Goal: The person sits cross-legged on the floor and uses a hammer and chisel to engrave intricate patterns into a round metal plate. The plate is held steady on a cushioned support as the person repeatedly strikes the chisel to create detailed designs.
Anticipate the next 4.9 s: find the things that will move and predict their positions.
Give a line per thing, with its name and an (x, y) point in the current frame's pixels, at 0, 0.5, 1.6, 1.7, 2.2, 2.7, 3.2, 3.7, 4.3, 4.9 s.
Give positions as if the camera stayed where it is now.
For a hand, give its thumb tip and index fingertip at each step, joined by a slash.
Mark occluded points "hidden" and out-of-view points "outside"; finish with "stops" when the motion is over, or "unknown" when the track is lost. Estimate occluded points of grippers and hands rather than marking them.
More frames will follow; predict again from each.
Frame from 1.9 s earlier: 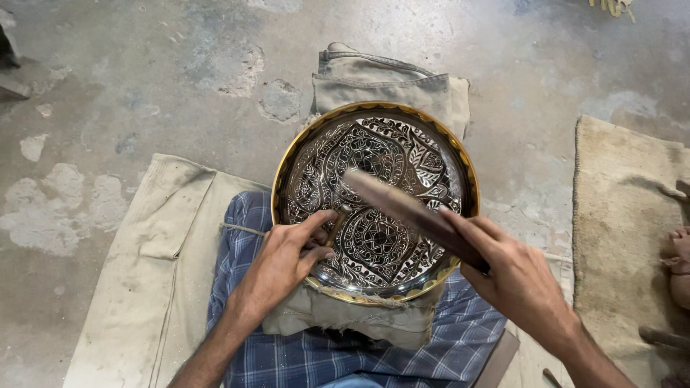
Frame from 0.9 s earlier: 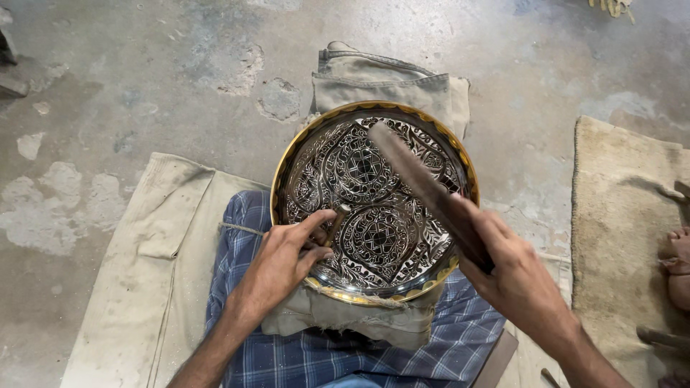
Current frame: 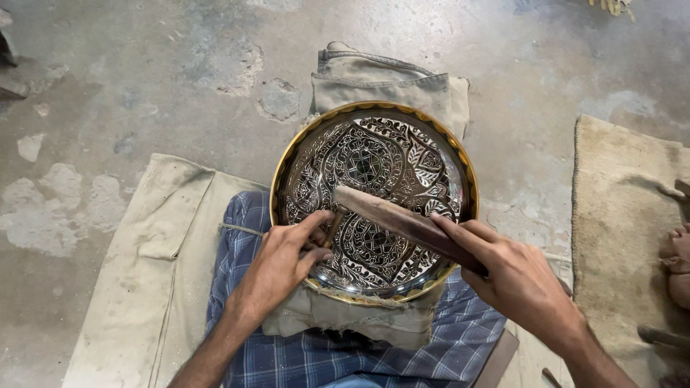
wooden mallet stick: (431, 234) (431, 220) (431, 229) (429, 221) (432, 231) (435, 205) (437, 200) (428, 216) (439, 197) (431, 232)
right hand: (461, 277)/(437, 217) (458, 268)/(442, 205) (460, 273)/(435, 217) (459, 261)/(446, 207) (461, 266)/(442, 211) (454, 255)/(450, 193) (457, 249)/(458, 192) (457, 257)/(445, 201) (456, 248)/(459, 187) (458, 272)/(432, 212)

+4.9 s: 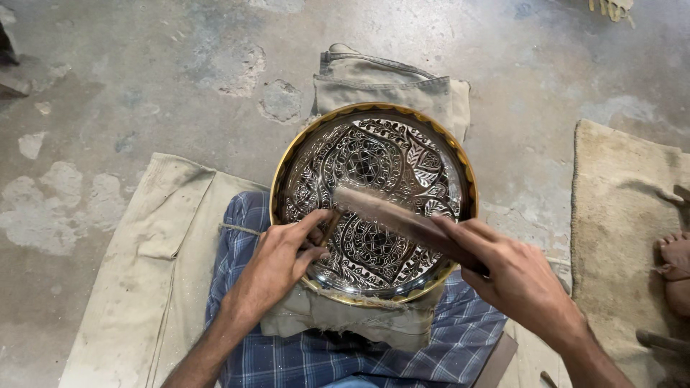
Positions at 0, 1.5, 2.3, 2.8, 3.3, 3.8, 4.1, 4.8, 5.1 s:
wooden mallet stick: (431, 235) (432, 242) (432, 243) (451, 202) (465, 177) (450, 237) (449, 237) (467, 238) (449, 215)
small metal chisel: (331, 228) (334, 229) (335, 229) (305, 217) (342, 233) (353, 244) stops
left hand: (328, 253)/(331, 212) (326, 251)/(335, 213) (325, 252)/(335, 216) (310, 244)/(306, 204) (348, 265)/(341, 222) (357, 269)/(352, 230) (355, 269)/(350, 232) stops
right hand: (458, 274)/(433, 215) (460, 284)/(440, 223) (467, 284)/(447, 228) (459, 252)/(470, 225) (471, 223)/(490, 187) (473, 274)/(459, 213) (479, 276)/(456, 212) (482, 263)/(443, 211) (478, 259)/(451, 190)

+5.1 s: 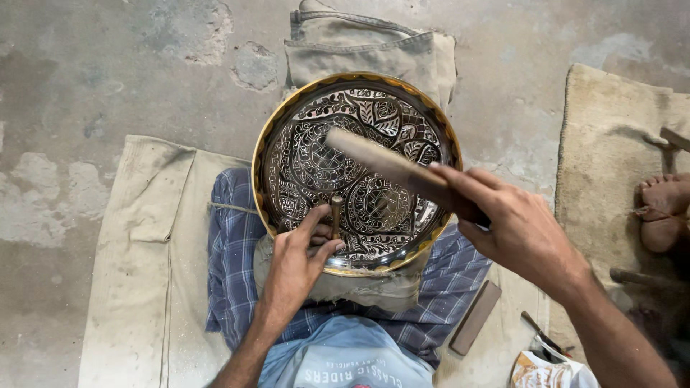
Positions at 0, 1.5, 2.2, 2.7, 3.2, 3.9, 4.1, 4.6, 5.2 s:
wooden mallet stick: (431, 186) (441, 209) (435, 179) (435, 181) (433, 180) (431, 181) (440, 202) (440, 201) (436, 183)
right hand: (460, 228)/(433, 161) (459, 239)/(424, 188) (464, 221)/(447, 164) (465, 224)/(447, 162) (462, 227)/(445, 162) (459, 222)/(441, 163) (463, 231)/(437, 177) (463, 234)/(439, 179) (464, 230)/(449, 172)

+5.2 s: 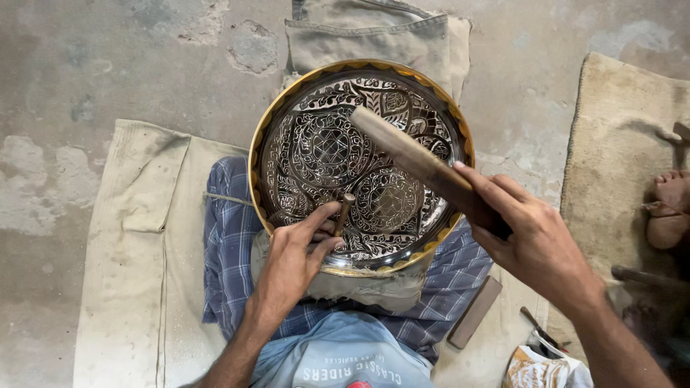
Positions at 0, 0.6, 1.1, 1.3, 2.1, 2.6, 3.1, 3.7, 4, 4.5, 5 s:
wooden mallet stick: (446, 182) (457, 214) (456, 212) (447, 183) (445, 190) (446, 184) (447, 191) (452, 215) (450, 181) (446, 179) (446, 186)
right hand: (474, 232)/(461, 170) (478, 248)/(446, 192) (475, 243)/(443, 191) (474, 232)/(461, 171) (470, 239)/(452, 176) (473, 226)/(459, 164) (475, 229)/(459, 171) (473, 239)/(449, 178) (479, 232)/(467, 164) (468, 233)/(459, 167) (470, 230)/(460, 168)

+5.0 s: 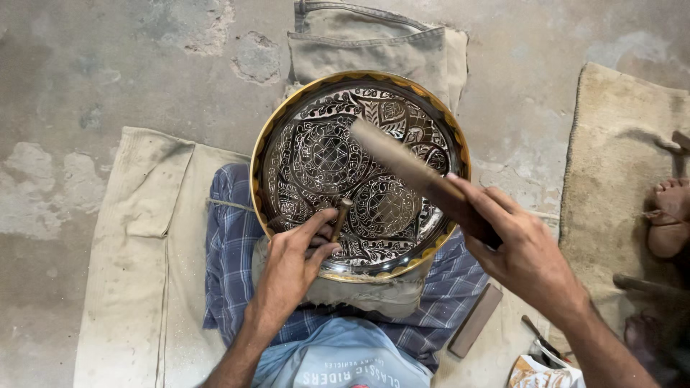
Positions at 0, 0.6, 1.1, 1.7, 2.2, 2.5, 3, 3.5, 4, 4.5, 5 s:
wooden mallet stick: (442, 194) (449, 229) (446, 222) (458, 228) (464, 240) (484, 238) (466, 230) (461, 219) (467, 221) (473, 248) (475, 266)
small metal chisel: (340, 220) (341, 224) (342, 223) (357, 226) (379, 242) (383, 241) (371, 229) (353, 224) (352, 226) (375, 236) (383, 237)
left hand: (338, 247)/(336, 210) (338, 248)/(337, 211) (337, 250)/(339, 213) (356, 255)/(359, 218) (370, 264)/(390, 229) (369, 264)/(389, 229) (362, 252)/(371, 219) (355, 250)/(348, 211) (356, 251)/(351, 216) (363, 259)/(380, 224) (369, 260)/(388, 228)
right hand: (466, 237)/(456, 176) (474, 263)/(439, 200) (467, 270)/(456, 198) (476, 274)/(483, 220) (485, 285)/(485, 231) (494, 280)/(504, 229) (488, 278)/(484, 222) (484, 243)/(454, 190) (488, 245)/(455, 197) (488, 274)/(479, 232) (487, 300)/(486, 252)

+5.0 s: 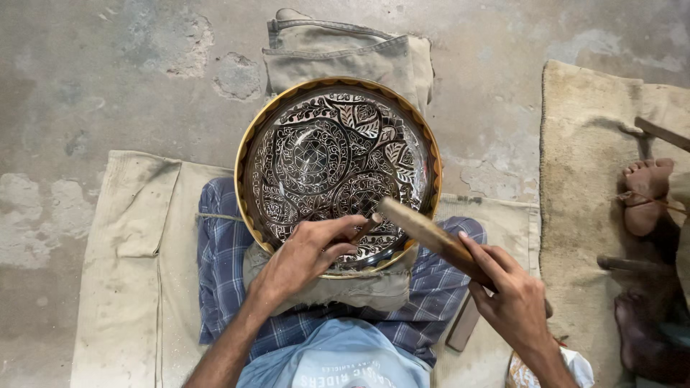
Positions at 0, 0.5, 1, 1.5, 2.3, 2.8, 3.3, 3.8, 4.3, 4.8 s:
wooden mallet stick: (455, 252) (453, 252) (455, 253) (447, 261) (463, 289) (459, 262) (462, 257) (471, 248) (450, 263) (443, 266)
small metal chisel: (364, 230) (370, 238) (374, 236) (369, 241) (376, 253) (372, 236) stops
left hand: (353, 253)/(368, 221) (359, 256)/(378, 225) (358, 258)/(378, 226) (358, 258)/(379, 228) (354, 264)/(381, 243) (356, 256)/(375, 226) stops
right hand: (470, 284)/(464, 236) (469, 287)/(468, 237) (470, 286)/(466, 239) (464, 288)/(460, 248) (453, 299)/(476, 265) (451, 298)/(477, 252) (457, 285)/(476, 245) (457, 282)/(476, 244) (459, 295)/(464, 250) (460, 292)/(460, 252)

